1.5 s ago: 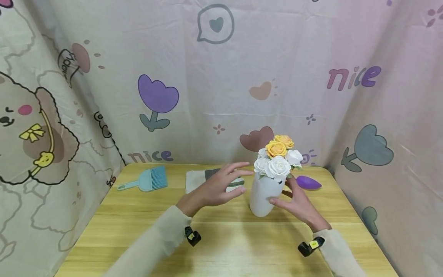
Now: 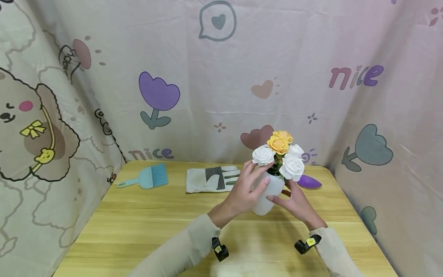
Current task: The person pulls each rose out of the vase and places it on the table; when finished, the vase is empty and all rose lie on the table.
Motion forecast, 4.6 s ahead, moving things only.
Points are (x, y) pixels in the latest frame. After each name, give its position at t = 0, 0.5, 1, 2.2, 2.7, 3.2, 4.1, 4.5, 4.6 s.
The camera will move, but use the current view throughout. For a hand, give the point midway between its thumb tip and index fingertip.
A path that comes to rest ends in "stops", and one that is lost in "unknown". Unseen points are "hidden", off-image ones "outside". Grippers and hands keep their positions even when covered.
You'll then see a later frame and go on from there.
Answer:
white rose: (263, 156) (263, 147) (256, 127) (252, 122) (252, 124) (239, 108) (172, 97) (142, 138) (134, 147)
left hand: (267, 173) (268, 161) (264, 143) (258, 145) (258, 148) (251, 132) (179, 125) (144, 164) (134, 174)

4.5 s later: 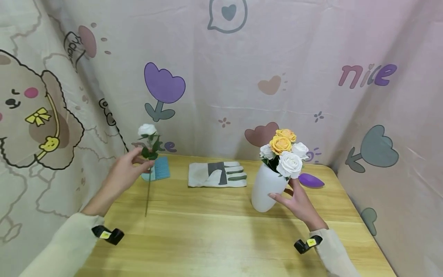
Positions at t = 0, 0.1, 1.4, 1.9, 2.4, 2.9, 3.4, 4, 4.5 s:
white rose: (147, 131) (138, 139) (124, 189) stops
white rose: (289, 165) (289, 165) (289, 165) (289, 165) (289, 165) (294, 149) (263, 112) (178, 103) (144, 157)
left hand: (147, 157) (138, 167) (118, 203) (197, 171) (274, 183) (283, 166) (266, 133) (182, 124) (141, 173)

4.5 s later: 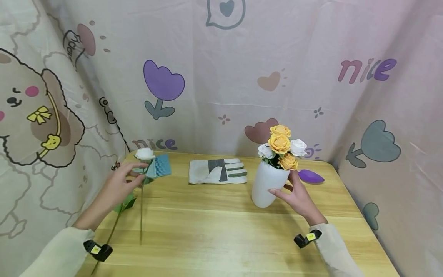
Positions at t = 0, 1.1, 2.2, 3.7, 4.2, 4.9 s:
white rose: (145, 155) (152, 187) stops
yellow rose: (279, 143) (279, 143) (279, 143) (279, 143) (289, 138) (282, 134)
left hand: (142, 170) (143, 202) (140, 194) (267, 163) (270, 152) (281, 155)

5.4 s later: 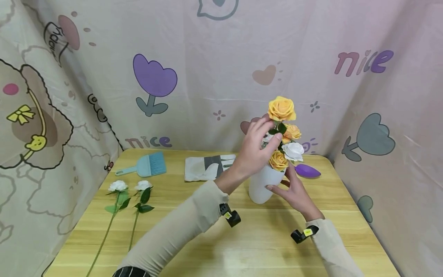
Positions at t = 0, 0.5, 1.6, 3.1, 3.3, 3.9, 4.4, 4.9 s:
yellow rose: (282, 109) (247, 69) (173, 151) (171, 184) stops
white rose: (264, 144) (264, 144) (264, 144) (264, 144) (264, 144) (264, 144) (265, 133) (254, 98)
left hand: (278, 129) (251, 90) (170, 167) (176, 177) (201, 170) (259, 164) (265, 151) (258, 115)

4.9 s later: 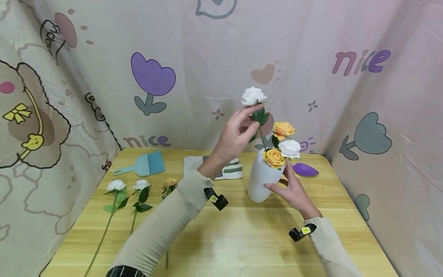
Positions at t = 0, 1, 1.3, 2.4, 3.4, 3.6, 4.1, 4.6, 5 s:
white vase: (262, 179) (262, 179) (262, 179) (262, 179) (262, 179) (263, 180) (250, 185) (243, 192) (243, 191)
white rose: (253, 97) (195, 116) (207, 164) (203, 187) (204, 214) stops
left hand: (257, 114) (197, 136) (203, 183) (203, 202) (261, 163) (260, 162) (245, 170) (237, 175) (236, 176)

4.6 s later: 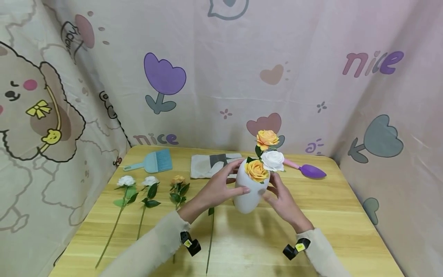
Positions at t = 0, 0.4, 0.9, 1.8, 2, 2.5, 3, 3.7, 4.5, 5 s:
orange-yellow rose: (267, 138) (267, 138) (266, 131) (360, 109) (323, 140) (282, 183) (274, 185) stops
white rose: (273, 160) (273, 160) (273, 160) (273, 160) (273, 160) (273, 160) (273, 160) (273, 160) (265, 155) (297, 126)
right hand: (259, 177) (277, 157) (270, 143) (339, 124) (310, 155) (276, 196) (268, 200) (278, 181) (261, 171) (279, 143)

